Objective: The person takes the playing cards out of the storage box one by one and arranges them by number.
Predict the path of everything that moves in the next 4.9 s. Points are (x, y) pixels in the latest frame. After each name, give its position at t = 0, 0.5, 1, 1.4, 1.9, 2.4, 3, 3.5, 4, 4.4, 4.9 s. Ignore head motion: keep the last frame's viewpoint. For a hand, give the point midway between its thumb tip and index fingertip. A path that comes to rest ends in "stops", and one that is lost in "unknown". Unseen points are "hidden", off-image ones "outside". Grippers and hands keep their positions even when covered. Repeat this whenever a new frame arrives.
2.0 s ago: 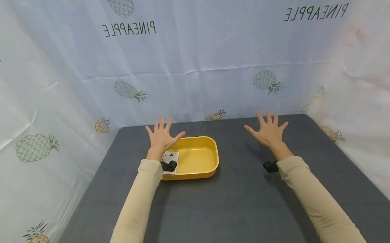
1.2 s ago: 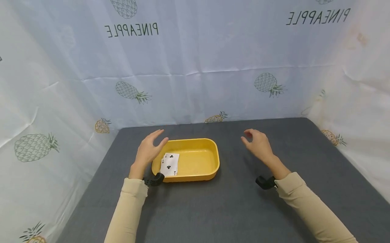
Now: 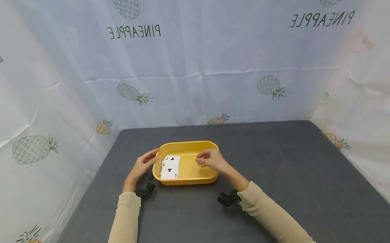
ace of clubs card: (169, 169) (169, 169) (169, 169) (168, 168) (173, 168) (178, 163) (187, 156) (209, 135) (225, 131) (229, 135) (229, 138)
right hand: (196, 161) (179, 170) (176, 170) (173, 172) (177, 170) (184, 164) (194, 156) (217, 137) (232, 134) (237, 137) (237, 140)

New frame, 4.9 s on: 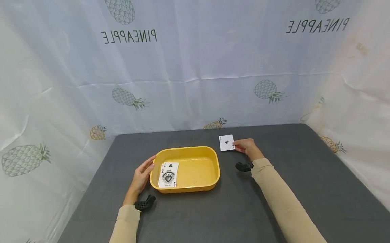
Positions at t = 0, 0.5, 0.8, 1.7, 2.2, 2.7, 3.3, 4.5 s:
ace of spades card: (168, 178) (168, 178) (168, 178) (168, 178) (168, 178) (168, 178) (165, 176) (204, 149)
right hand: (235, 144) (235, 146) (236, 145) (205, 157) (186, 173) (177, 177) (170, 178) (212, 149)

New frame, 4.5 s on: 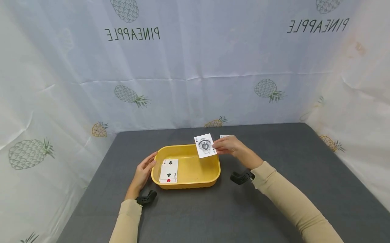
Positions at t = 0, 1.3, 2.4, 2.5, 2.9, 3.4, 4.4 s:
ace of spades card: (205, 146) (247, 141) stops
right hand: (213, 147) (255, 143) (230, 149) (225, 151) (203, 159) (186, 168) (172, 171)

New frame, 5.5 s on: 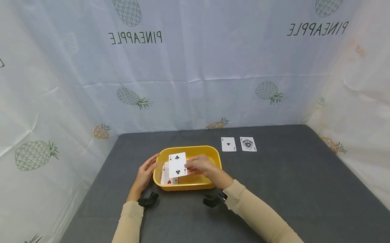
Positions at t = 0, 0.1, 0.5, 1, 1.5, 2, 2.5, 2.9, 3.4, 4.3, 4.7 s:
two of clubs card: (178, 165) (181, 164) (202, 159) (228, 154) (231, 164) stops
right hand: (184, 167) (187, 166) (210, 162) (235, 158) (238, 168) (239, 169) (231, 164) (210, 166) (185, 172) (174, 174) (176, 173)

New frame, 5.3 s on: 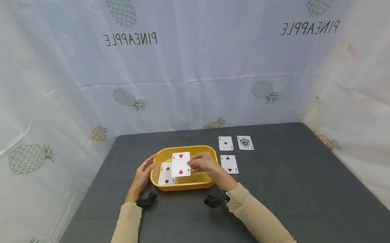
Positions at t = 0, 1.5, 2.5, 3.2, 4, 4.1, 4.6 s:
two of hearts card: (181, 164) (250, 162) stops
right hand: (187, 164) (257, 163) (238, 161) (195, 168) (175, 173) (174, 172) (170, 172)

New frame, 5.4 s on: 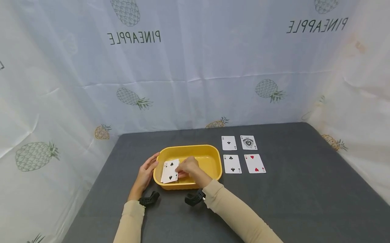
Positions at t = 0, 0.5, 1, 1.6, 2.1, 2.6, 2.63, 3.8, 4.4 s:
two of spades card: (171, 171) (170, 172) (174, 168) (191, 163) (208, 160) (227, 156) (228, 156) (272, 157) (278, 162)
right hand: (175, 172) (175, 172) (180, 168) (197, 164) (215, 161) (235, 156) (236, 156) (279, 158) (286, 163)

